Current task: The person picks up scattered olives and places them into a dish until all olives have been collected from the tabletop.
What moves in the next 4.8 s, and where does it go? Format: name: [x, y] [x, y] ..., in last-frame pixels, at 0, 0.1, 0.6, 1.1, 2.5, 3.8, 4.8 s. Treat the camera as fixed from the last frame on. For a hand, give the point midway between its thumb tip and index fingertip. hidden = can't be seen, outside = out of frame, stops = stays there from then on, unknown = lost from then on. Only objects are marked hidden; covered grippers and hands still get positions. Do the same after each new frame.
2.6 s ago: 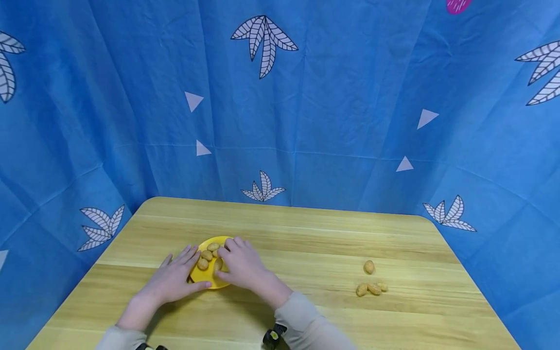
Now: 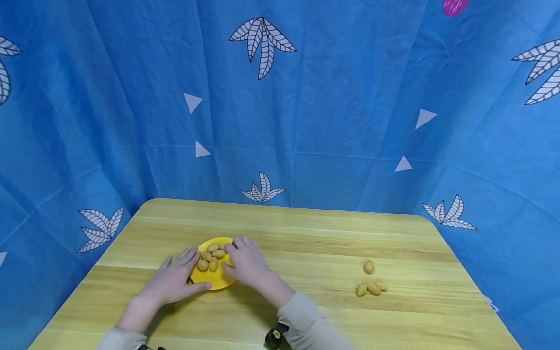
right hand: [228, 257] [231, 256] [251, 251] [270, 250] [325, 257] [365, 282] [363, 289]

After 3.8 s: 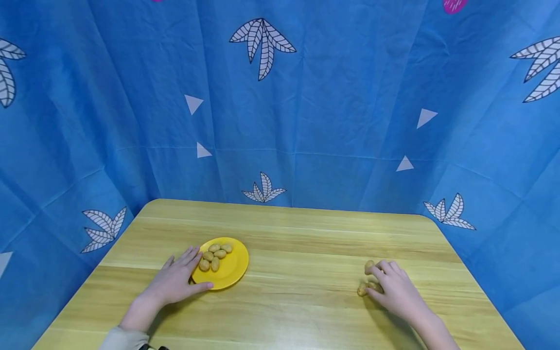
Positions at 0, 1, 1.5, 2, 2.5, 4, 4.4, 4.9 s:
yellow-brown olive: [362, 290] [363, 289] [362, 288] [354, 285] [340, 282] [291, 279] [273, 280] [256, 277]
right hand: [366, 280] [364, 287] [362, 289] [355, 285] [342, 282] [292, 280] [275, 281] [258, 277]

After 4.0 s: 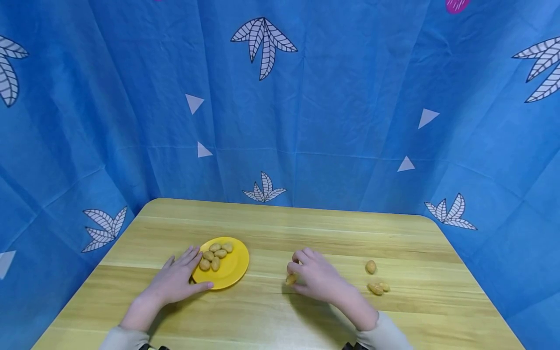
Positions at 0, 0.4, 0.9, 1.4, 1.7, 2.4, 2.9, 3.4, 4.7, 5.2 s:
yellow-brown olive: [291, 279] [274, 280] [257, 277] [241, 272] [235, 269] [227, 265] [224, 263] stops
right hand: [292, 280] [276, 281] [259, 277] [245, 271] [238, 268] [230, 265] [228, 263] [226, 260] [244, 257] [263, 255]

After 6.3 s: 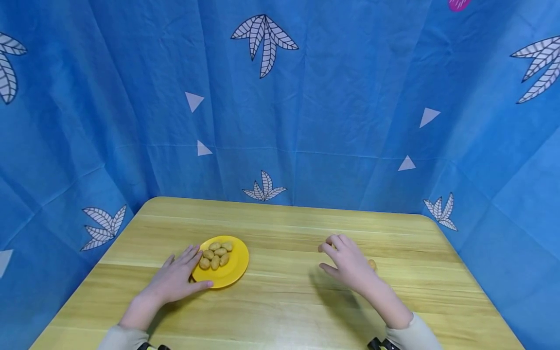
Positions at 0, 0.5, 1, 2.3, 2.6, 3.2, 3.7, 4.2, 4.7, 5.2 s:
yellow-brown olive: hidden hidden hidden [375, 288] [371, 286] [359, 282] [341, 274] [321, 273] [304, 271] [286, 270]
right hand: [321, 258] [343, 267] [360, 276] [377, 291] [372, 288] [358, 282] [342, 276] [324, 273] [306, 272] [288, 270]

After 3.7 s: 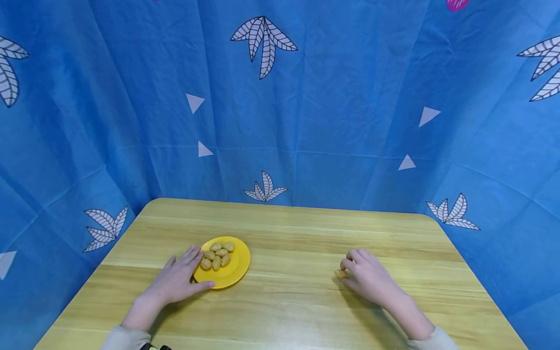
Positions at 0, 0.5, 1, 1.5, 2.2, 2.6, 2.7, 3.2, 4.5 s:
yellow-brown olive: [342, 273] [322, 272] [305, 270] [287, 269] [262, 264] [246, 263] [243, 261] [236, 255] [234, 254]
right hand: [343, 275] [325, 272] [307, 271] [289, 269] [262, 265] [249, 263] [247, 262] [241, 256] [249, 254]

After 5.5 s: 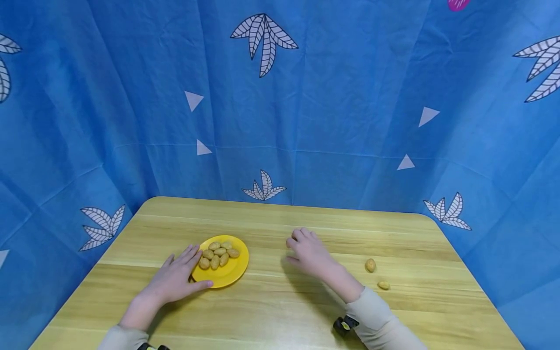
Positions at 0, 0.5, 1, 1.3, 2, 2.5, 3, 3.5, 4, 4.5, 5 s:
small yellowish olive: [383, 285] [383, 285] [383, 285] [383, 285] [383, 285] [384, 284] [382, 284] [369, 280] [357, 275] [341, 269] [320, 265]
right hand: [290, 252] [317, 259] [343, 265] [359, 270] [385, 280] [387, 286] [383, 285] [371, 280] [359, 275] [343, 270] [322, 265]

